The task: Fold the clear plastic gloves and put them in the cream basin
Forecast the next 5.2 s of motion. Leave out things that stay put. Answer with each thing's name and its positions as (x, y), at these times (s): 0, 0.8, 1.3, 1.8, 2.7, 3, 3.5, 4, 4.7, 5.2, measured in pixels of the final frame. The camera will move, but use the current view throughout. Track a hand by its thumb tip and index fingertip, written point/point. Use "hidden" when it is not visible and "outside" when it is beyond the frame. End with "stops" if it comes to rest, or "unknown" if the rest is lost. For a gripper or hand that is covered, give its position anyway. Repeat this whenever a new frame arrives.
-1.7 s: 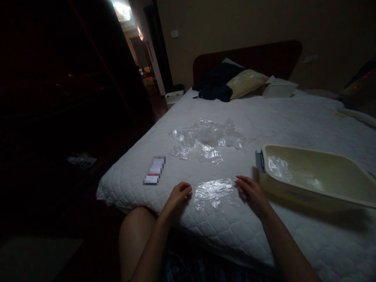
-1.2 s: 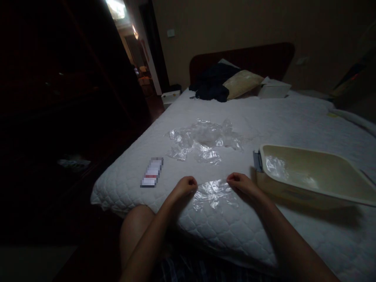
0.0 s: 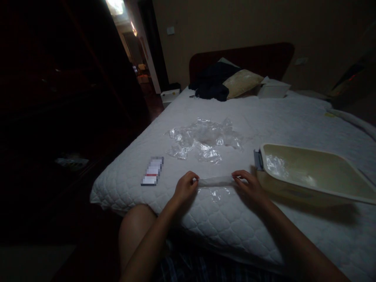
clear plastic glove: (215, 186) (217, 195) (217, 194) (213, 195) (215, 192) (214, 192) (206, 184) stops
left hand: (197, 181)/(199, 180) (197, 203)/(203, 201) (196, 201)/(202, 194) (206, 206)/(208, 192) (193, 189)/(196, 185) (196, 193)/(201, 188) (205, 213)/(210, 208) (194, 195)/(200, 190) (200, 190)/(205, 185) (201, 187)/(203, 185)
right hand: (235, 179)/(233, 177) (242, 205)/(235, 200) (240, 201)/(235, 197) (218, 214)/(214, 194) (237, 196)/(233, 191) (228, 202)/(225, 196) (217, 183)/(213, 181) (219, 188)/(214, 184) (216, 189)/(210, 185) (216, 189)/(211, 186)

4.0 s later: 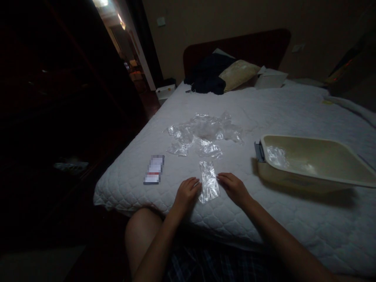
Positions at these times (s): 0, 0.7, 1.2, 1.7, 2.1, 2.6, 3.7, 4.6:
clear plastic glove: (209, 182) (209, 181) (209, 181) (209, 174) (208, 173) (209, 172) (213, 175) (220, 179)
left hand: (198, 190)/(203, 185) (204, 185)/(207, 180) (204, 182)/(206, 180) (204, 176)/(203, 182) (205, 177)/(203, 183) (204, 180)/(204, 178) (206, 176)/(208, 175) (210, 181)/(207, 176)
right hand: (222, 182)/(216, 178) (219, 183)/(213, 180) (219, 183)/(214, 180) (217, 178)/(218, 175) (217, 175)/(219, 175) (220, 176)/(217, 172) (225, 174)/(222, 171) (227, 175)/(226, 175)

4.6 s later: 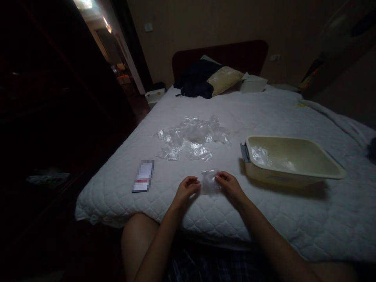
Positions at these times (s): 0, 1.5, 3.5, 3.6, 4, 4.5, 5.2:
clear plastic glove: (210, 181) (201, 184) hidden (282, 161) (276, 162) stops
right hand: (216, 177)/(215, 177) (206, 182)/(204, 181) unknown

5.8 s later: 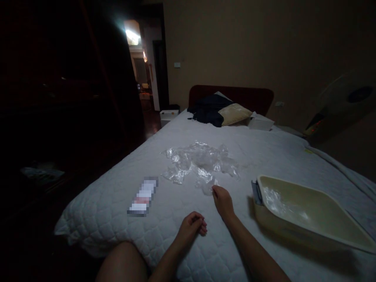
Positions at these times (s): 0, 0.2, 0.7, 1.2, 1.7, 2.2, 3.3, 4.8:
clear plastic glove: (206, 181) (206, 182) (212, 199) (204, 212) (208, 216) (205, 217) (212, 246) (208, 245)
left hand: (203, 219)/(203, 221) (203, 218)/(203, 220) (208, 224)/(203, 213) (204, 222)/(199, 214) (202, 222)/(205, 223) (188, 210)/(189, 212) (208, 227)/(204, 223) (200, 216)/(201, 221)
right hand: (215, 192)/(212, 188) (216, 192)/(214, 189) (225, 195)/(222, 198) (217, 205)/(215, 204) (219, 204)/(218, 205) (222, 204)/(221, 203) (211, 212)/(203, 219) (208, 212)/(207, 212)

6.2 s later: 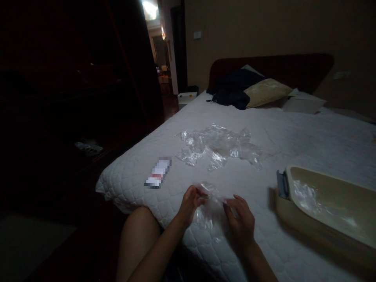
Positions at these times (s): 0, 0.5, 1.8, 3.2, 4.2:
clear plastic glove: (211, 215) (228, 229) (221, 220) (217, 216) (215, 217)
left hand: (195, 187)/(200, 189) (190, 187)/(204, 192) (201, 182)/(202, 182) (180, 189)/(180, 191) (185, 199)/(190, 193)
right hand: (225, 205)/(224, 204) (239, 198)/(234, 190) (229, 182)/(228, 182) (184, 223)/(182, 222) (195, 203)/(196, 200)

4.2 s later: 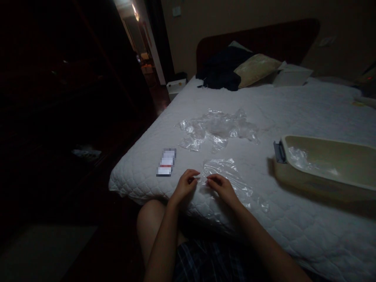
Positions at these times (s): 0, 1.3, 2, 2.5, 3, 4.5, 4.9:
left hand: (198, 179)/(200, 174) (206, 179)/(207, 181) (206, 178)/(207, 180) (204, 179)/(205, 181) (204, 181)/(205, 182) (208, 186)/(210, 185) (239, 199)/(236, 199)
right hand: (208, 180)/(207, 179) (217, 174)/(214, 173) (213, 177)/(214, 178) (216, 175)/(217, 176) (216, 175)/(217, 176) (231, 171)/(229, 171) (262, 168)/(259, 166)

